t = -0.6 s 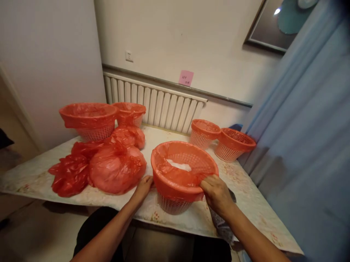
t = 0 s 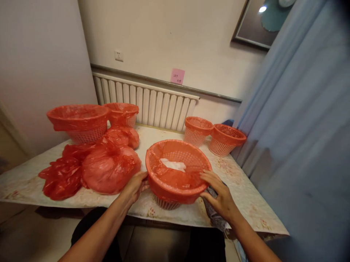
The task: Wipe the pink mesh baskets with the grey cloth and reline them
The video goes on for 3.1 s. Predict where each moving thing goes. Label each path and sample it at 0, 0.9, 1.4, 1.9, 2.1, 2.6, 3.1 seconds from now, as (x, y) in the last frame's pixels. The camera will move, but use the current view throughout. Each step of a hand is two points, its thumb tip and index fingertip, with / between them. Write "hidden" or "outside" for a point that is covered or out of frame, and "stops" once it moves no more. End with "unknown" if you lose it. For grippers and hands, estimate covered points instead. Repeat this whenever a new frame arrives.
right hand: (204, 190)/(202, 177) (203, 189)/(205, 186) unknown

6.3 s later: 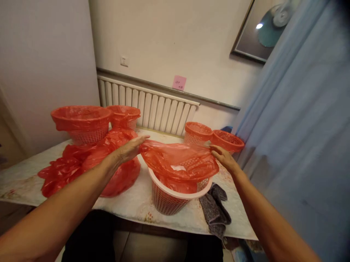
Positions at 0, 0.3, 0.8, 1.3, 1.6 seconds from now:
right hand: (210, 153)/(209, 147) (185, 187)/(179, 166) (211, 160)/(207, 161) (186, 168)/(187, 146) (184, 160)/(181, 156)

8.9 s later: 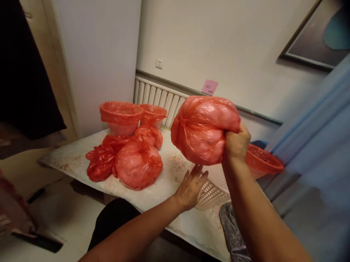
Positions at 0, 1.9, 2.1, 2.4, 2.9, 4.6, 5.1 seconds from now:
pink mesh basket: (213, 189) (217, 180) (217, 180) (217, 180) (217, 180) (213, 176) (209, 182)
grey cloth: (232, 231) (232, 231) (232, 231) (232, 231) (232, 231) (238, 227) (265, 230)

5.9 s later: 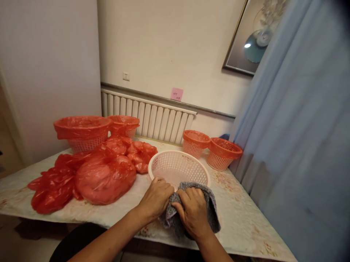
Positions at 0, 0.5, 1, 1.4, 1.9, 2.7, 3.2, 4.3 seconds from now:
grey cloth: (192, 206) (193, 206) (192, 207) (189, 206) (184, 214) (191, 204) (193, 204) (190, 201)
left hand: (170, 194)/(170, 199) (169, 192)/(169, 198) (165, 190)/(166, 195) (170, 195)/(170, 200) (165, 190)/(163, 197) (175, 198)/(173, 202) (161, 188)/(159, 193) (167, 197)/(166, 197)
right hand: (173, 202)/(177, 196) (192, 204)/(188, 195) (194, 203)/(193, 190) (172, 206)/(176, 196) (185, 201)/(180, 194) (182, 203)/(181, 194) (198, 199)/(192, 192) (192, 198)/(186, 192)

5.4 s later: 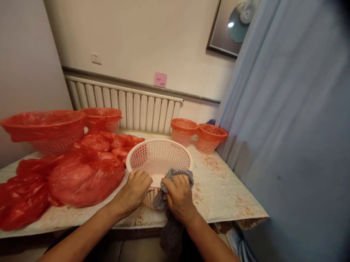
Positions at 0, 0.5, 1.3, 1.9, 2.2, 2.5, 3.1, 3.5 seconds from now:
pink mesh basket: (159, 170) (160, 172) (159, 171) (159, 172) (160, 169) (159, 172) (160, 170) (163, 176)
grey cloth: (173, 204) (180, 188) (179, 188) (180, 191) (173, 189) (179, 197) (176, 193) (199, 176)
left hand: (154, 188)/(149, 190) (154, 186)/(153, 185) (154, 186)/(154, 186) (152, 185)/(149, 186) (160, 187)/(157, 190) (154, 185)/(150, 187) (161, 187)/(158, 189) (146, 170)/(148, 176)
right hand: (168, 189)/(164, 182) (179, 182)/(174, 177) (180, 182)/(175, 177) (183, 180)/(178, 175) (168, 187)/(165, 182) (179, 182)/(175, 175) (170, 188)/(167, 181) (205, 162)/(206, 155)

